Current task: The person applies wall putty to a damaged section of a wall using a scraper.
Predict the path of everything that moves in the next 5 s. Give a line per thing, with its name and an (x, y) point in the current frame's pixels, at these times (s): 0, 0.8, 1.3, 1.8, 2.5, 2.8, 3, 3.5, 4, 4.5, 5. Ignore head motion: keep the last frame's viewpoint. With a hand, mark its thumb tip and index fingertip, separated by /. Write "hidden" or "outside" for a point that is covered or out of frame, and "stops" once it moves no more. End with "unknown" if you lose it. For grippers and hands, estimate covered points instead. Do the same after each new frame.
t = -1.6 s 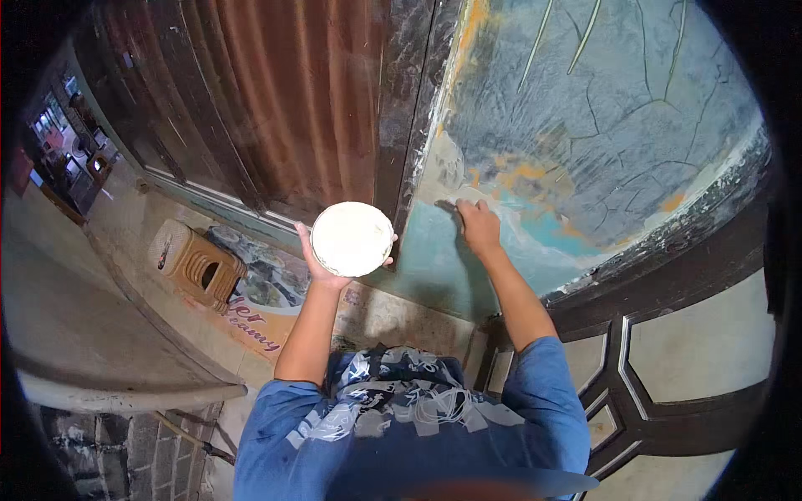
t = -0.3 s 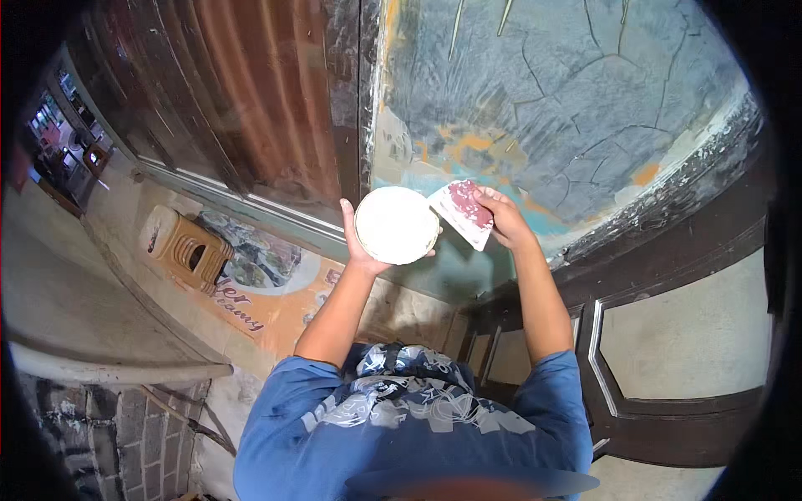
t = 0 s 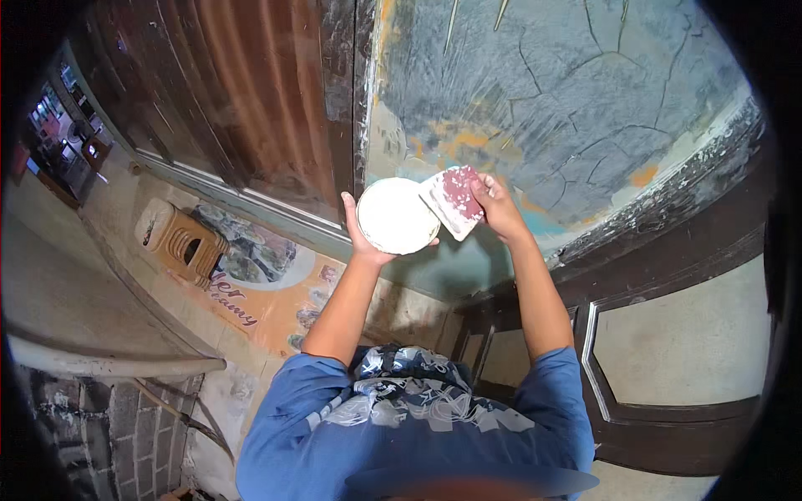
round white putty tub: (397, 215) (332, 209) (319, 206) (322, 205) (319, 206) (319, 204) (320, 204) (323, 205) (325, 203) (326, 202) (338, 201)
red plastic putty scraper: (454, 200) (411, 176) (409, 184) (411, 181) (408, 182) (413, 170) (404, 191) (404, 188) (406, 190) (407, 187) (403, 184)
left hand: (339, 193)/(404, 180) (275, 200)/(331, 176) (264, 200)/(316, 175) (266, 198)/(319, 172) (264, 197)/(318, 175) (265, 195)/(320, 170) (266, 197)/(319, 170) (268, 196)/(324, 173) (269, 194)/(326, 170) (270, 194)/(325, 169) (283, 187)/(341, 170)
right hand: (472, 179)/(465, 180) (426, 179)/(426, 171) (423, 186)/(424, 181) (426, 188)/(423, 183) (423, 191)/(421, 184) (426, 180)/(425, 173) (420, 196)/(418, 192) (420, 194)/(417, 186) (422, 195)/(419, 191) (422, 193)/(419, 187) (418, 166)/(416, 166)

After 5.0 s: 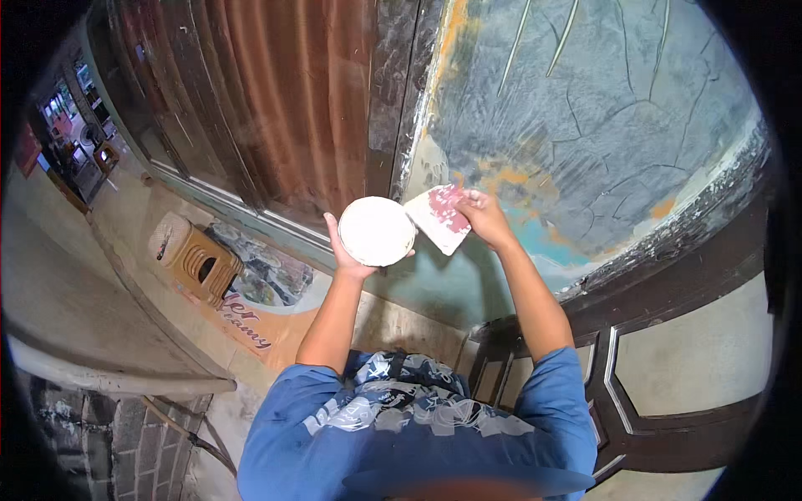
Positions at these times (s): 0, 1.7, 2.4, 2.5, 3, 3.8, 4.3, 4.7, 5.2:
right hand: (455, 199)/(452, 199) (464, 223)/(464, 216) (457, 231)/(456, 224) (458, 229)/(457, 222) (459, 226)/(458, 219) (457, 230)/(456, 224) (456, 224)/(457, 218) (458, 225)/(460, 220) (458, 219)/(459, 214)

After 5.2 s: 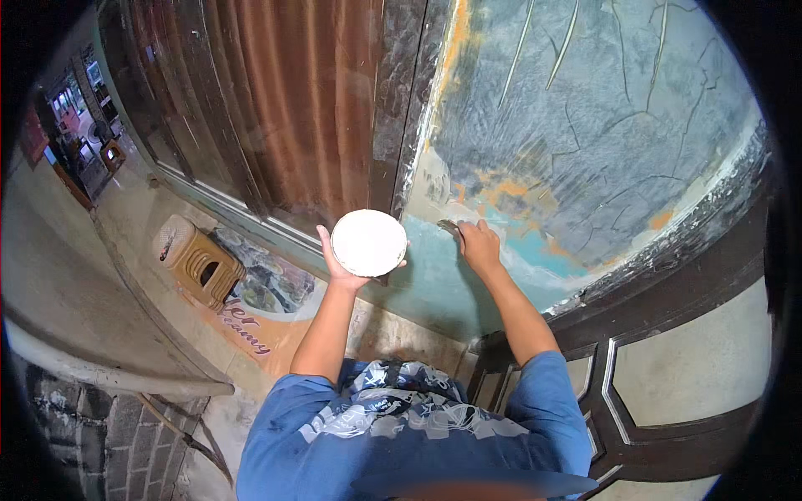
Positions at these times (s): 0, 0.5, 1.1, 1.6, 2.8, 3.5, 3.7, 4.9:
round white putty tub: (368, 243) (396, 240) (421, 245) (435, 253) (392, 277) (379, 275) (378, 275) (378, 265)
red plastic putty scraper: (449, 227) (462, 228) (480, 238) (491, 244) (460, 229) (454, 229) (456, 224) (452, 221)
left hand: (314, 226)/(374, 212) (340, 217)/(402, 207) (368, 215)/(433, 211) (379, 223)/(445, 216) (337, 263)/(396, 245) (324, 263)/(385, 243) (324, 262)/(385, 242) (323, 250)/(383, 231)
right hand: (459, 231)/(460, 226) (479, 212)/(473, 212) (493, 217)/(487, 218) (498, 224)/(494, 227) (472, 229)/(479, 223) (462, 233)/(465, 229) stops

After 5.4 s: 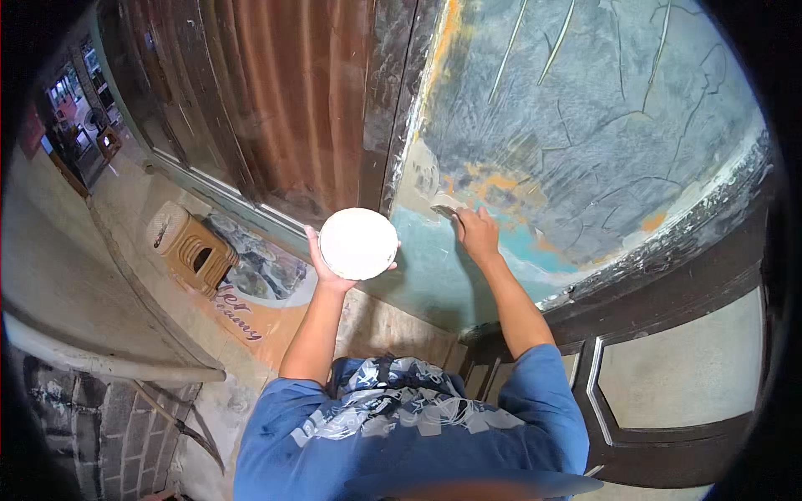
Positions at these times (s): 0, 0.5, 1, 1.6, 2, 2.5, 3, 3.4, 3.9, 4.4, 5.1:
round white putty tub: (358, 244) (362, 237) (358, 234) (362, 234) (359, 235) (360, 236) (357, 237) (354, 237) (356, 238) (368, 244) (412, 258)
red plastic putty scraper: (445, 212) (443, 218) (442, 213) (441, 219) (452, 214) (448, 218) (443, 217) (452, 209) (456, 215) (475, 218) (474, 257)
left hand: (305, 226)/(368, 211) (310, 215)/(373, 206) (303, 213)/(366, 201) (309, 213)/(369, 203) (308, 213)/(370, 203) (307, 215)/(370, 203) (303, 216)/(364, 204) (301, 216)/(363, 204) (302, 217)/(366, 205) (312, 222)/(375, 209) (357, 229)/(422, 222)
right hand: (458, 221)/(459, 217) (454, 227)/(454, 220) (451, 221)/(453, 217) (451, 224)/(454, 219) (462, 220)/(466, 216) (458, 223)/(461, 219) (454, 222)/(457, 218) (462, 216)/(467, 213) (467, 220)/(470, 216) (487, 213)/(489, 208) (483, 237)/(480, 227)

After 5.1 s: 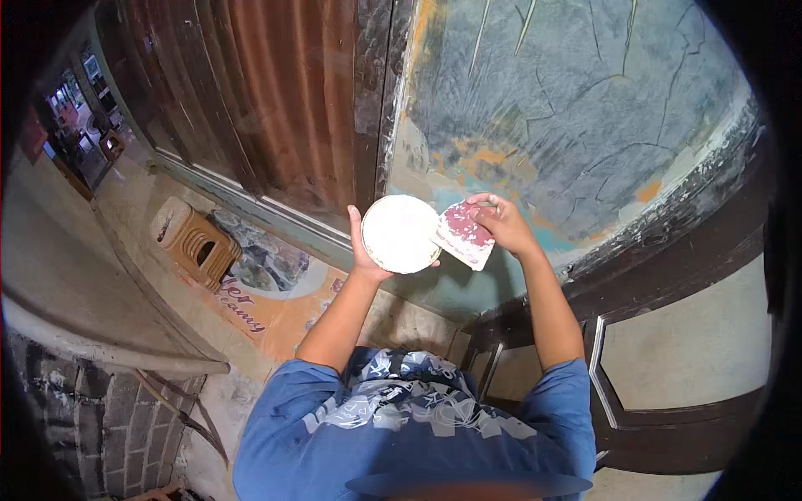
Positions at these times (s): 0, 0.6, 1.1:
round white putty tub: (401, 234) (406, 240) (381, 244)
red plastic putty scraper: (465, 233) (475, 198) (444, 205)
left hand: (346, 206)/(411, 198) (352, 216)/(414, 207) (326, 230)/(385, 211)
right hand: (473, 212)/(469, 202) (488, 188)/(483, 179) (454, 204)/(455, 196)

